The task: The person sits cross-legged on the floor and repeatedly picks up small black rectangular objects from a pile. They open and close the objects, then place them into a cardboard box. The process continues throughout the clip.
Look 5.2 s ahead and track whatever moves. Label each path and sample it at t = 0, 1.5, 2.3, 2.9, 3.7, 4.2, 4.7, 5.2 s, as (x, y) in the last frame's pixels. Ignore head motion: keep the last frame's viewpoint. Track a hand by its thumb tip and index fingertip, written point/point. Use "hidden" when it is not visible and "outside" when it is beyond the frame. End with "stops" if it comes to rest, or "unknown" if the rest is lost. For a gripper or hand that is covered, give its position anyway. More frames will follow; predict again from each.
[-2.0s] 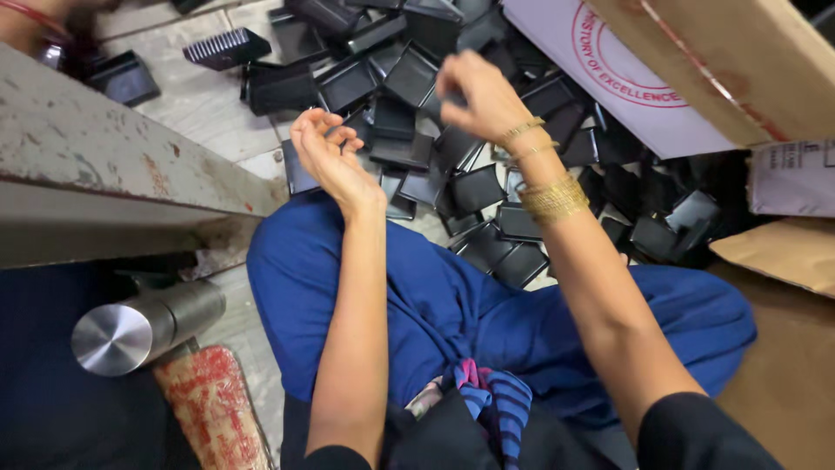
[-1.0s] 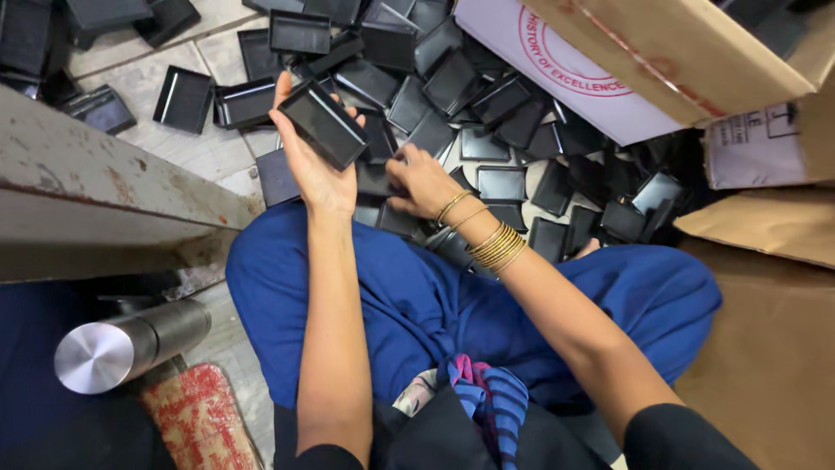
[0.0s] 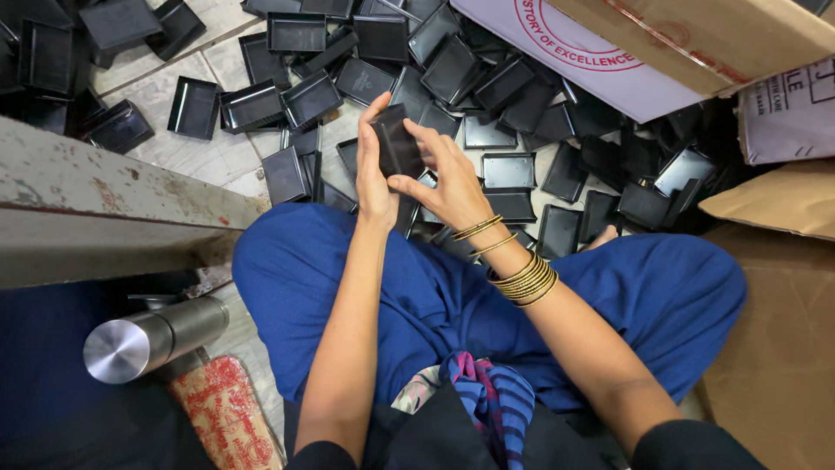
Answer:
black plastic case half: (401, 140) outside hidden hidden hidden hidden hidden hidden
black plastic case half: hidden hidden (345, 138) (376, 152) (373, 136) (384, 142) (419, 168) hidden
black plastic case half: hidden hidden hidden (401, 122) (383, 131) (388, 137) (421, 164) hidden
left hand: (360, 125)/(386, 97) (276, 143)/(306, 125) (329, 115)/(326, 99) (359, 114)/(360, 90) (343, 115)/(364, 85) (330, 113)/(353, 104) (330, 146)/(365, 139) (258, 111)/(271, 110)
right hand: (392, 183)/(408, 120) outside (414, 160)/(419, 137) (429, 128)/(431, 134) (389, 173)/(393, 107) (398, 170)/(403, 122) (451, 193)/(464, 161) outside

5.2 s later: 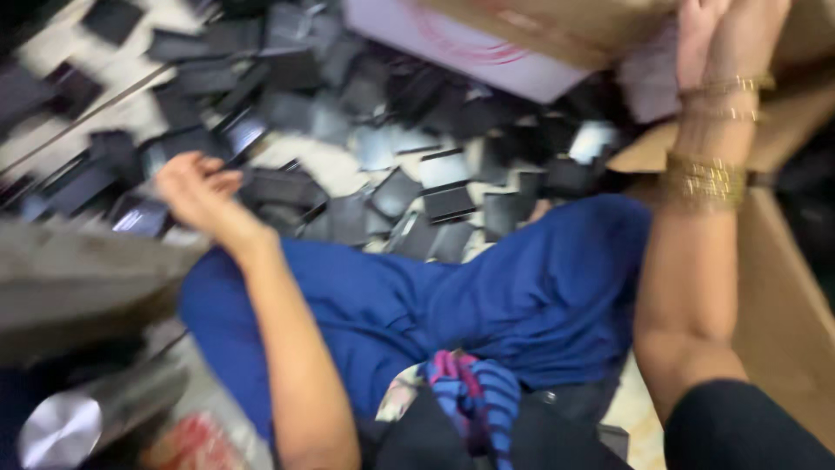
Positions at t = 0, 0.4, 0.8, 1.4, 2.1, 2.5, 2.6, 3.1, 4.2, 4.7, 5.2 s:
black plastic case half: hidden hidden (397, 189) (280, 163) (341, 167) (341, 164) (345, 165) (349, 159) (348, 201) (358, 176) hidden
black plastic case half: hidden hidden hidden (344, 223) (350, 159) (351, 157) (349, 160) (352, 155) (348, 194) (359, 172) hidden
left hand: (181, 162)/(194, 159) (296, 206)/(287, 182) (300, 205)/(292, 197) (237, 162)/(258, 147) (309, 156)/(341, 142) (307, 157)/(329, 127) (310, 158)/(333, 128) (316, 154)/(335, 125) (286, 166)/(315, 182) (254, 187)/(304, 171) (196, 182)/(234, 158)
right hand: outside (353, 231)/(333, 199) (403, 178)/(386, 161) (367, 210)/(346, 196) (358, 198)/(369, 167) (357, 197)/(363, 147) (351, 202)/(360, 146) (355, 199)/(365, 138) (372, 218)/(371, 184) (393, 209)/(400, 179) (655, 9)/(639, 23)

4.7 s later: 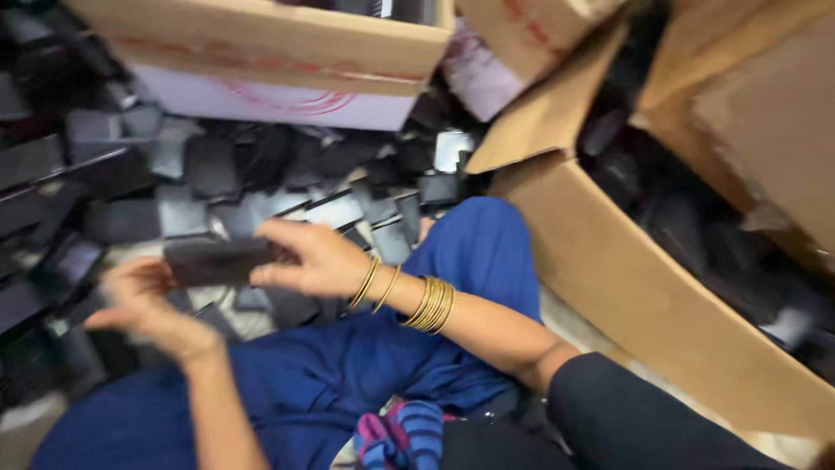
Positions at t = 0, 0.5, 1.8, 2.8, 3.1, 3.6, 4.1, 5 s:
black plastic case half: hidden hidden (239, 239) (129, 291) (138, 284) (165, 277) (179, 273) (180, 265)
black plastic case half: hidden hidden hidden hidden hidden (253, 222) (189, 262) (183, 258)
left hand: (93, 318)/(160, 274) (13, 340)/(63, 291) (220, 237)/(196, 205) (53, 311)/(74, 267) (69, 292)/(85, 250) (101, 276)/(120, 239) (125, 269)/(141, 232) (117, 277)/(133, 231)
right hand: (267, 282)/(265, 248) (431, 33)/(424, 46) (265, 249)/(232, 239) (256, 288)/(244, 257) (259, 276)/(255, 240) (254, 248)/(266, 213) (217, 297)/(181, 236) (208, 298)/(183, 227)

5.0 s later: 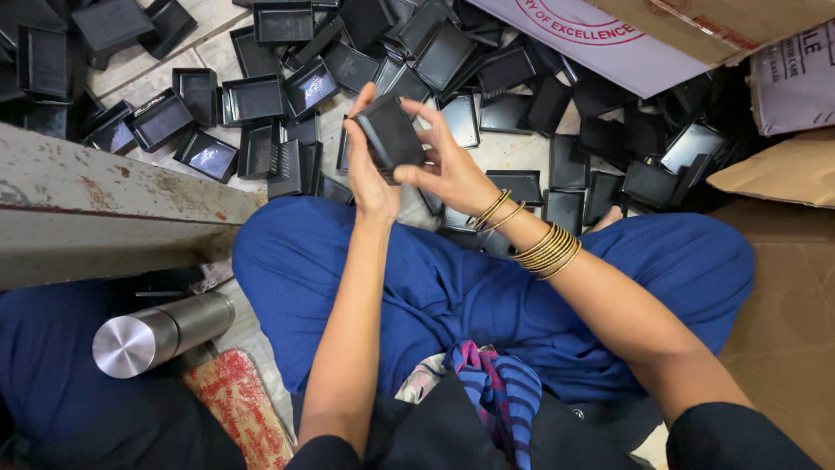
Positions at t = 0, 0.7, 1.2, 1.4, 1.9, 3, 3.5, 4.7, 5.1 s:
black plastic case half: (388, 137) (433, 149) hidden hidden hidden hidden hidden hidden hidden
black plastic case half: (393, 132) (434, 146) hidden hidden hidden hidden hidden hidden hidden
black plastic case half: hidden hidden (503, 72) (503, 74) (401, 123) (365, 141) (397, 145) (527, 78) hidden
black plastic case half: hidden hidden hidden hidden hidden (453, 144) (412, 135) (535, 76) hidden
left hand: (343, 122)/(367, 89) (354, 129)/(383, 134) (529, 272)/(523, 258) (506, 233)/(498, 211) (403, 127)/(371, 90) (327, 119)/(343, 91) (370, 120)/(388, 92) (300, 141)/(350, 125) (258, 128)/(284, 120)
right hand: (397, 178)/(407, 105) (468, 176)/(482, 153) unknown

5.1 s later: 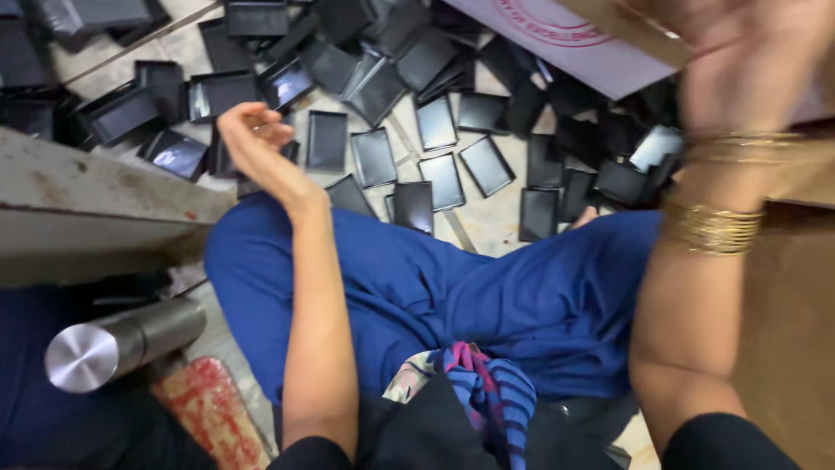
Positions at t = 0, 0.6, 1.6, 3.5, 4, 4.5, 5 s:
black plastic case half: (327, 140) (326, 132) (342, 109) hidden hidden hidden hidden
left hand: (235, 119)/(262, 112) (241, 118)/(249, 106) (309, 91)/(329, 61) (461, 254)/(451, 244) (315, 117)/(318, 109) (295, 127)/(289, 121) (292, 115)/(285, 109)

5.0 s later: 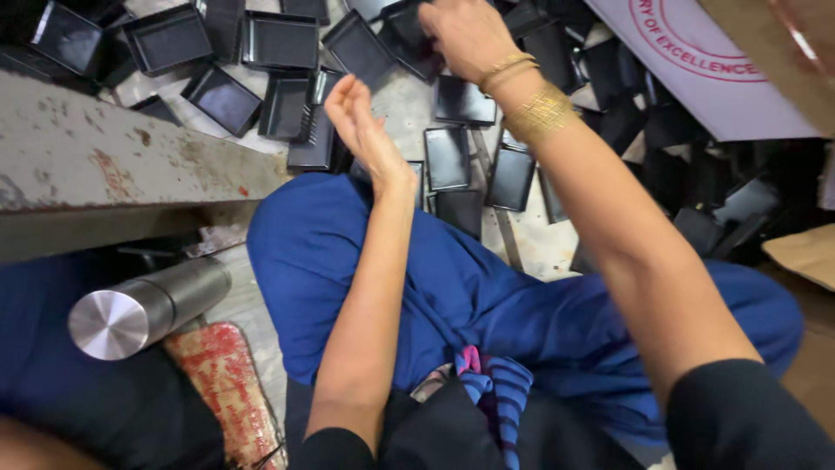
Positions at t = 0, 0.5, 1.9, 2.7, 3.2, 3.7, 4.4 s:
black plastic case half: (412, 39) (403, 94) (441, 126) (461, 136) (480, 187) hidden hidden
black plastic case half: hidden hidden (500, 111) (467, 133) (485, 185) hidden hidden
left hand: (361, 88)/(352, 76) (391, 81)/(368, 47) (414, 97)/(437, 66) (426, 102)/(444, 92) (472, 137)/(457, 153) (483, 266)/(469, 246) (428, 204)/(389, 186)
right hand: (426, 39)/(424, 19) (504, 215)/(506, 179) (503, 157)/(528, 99) (474, 164)/(497, 117) (499, 211)/(508, 188) unknown

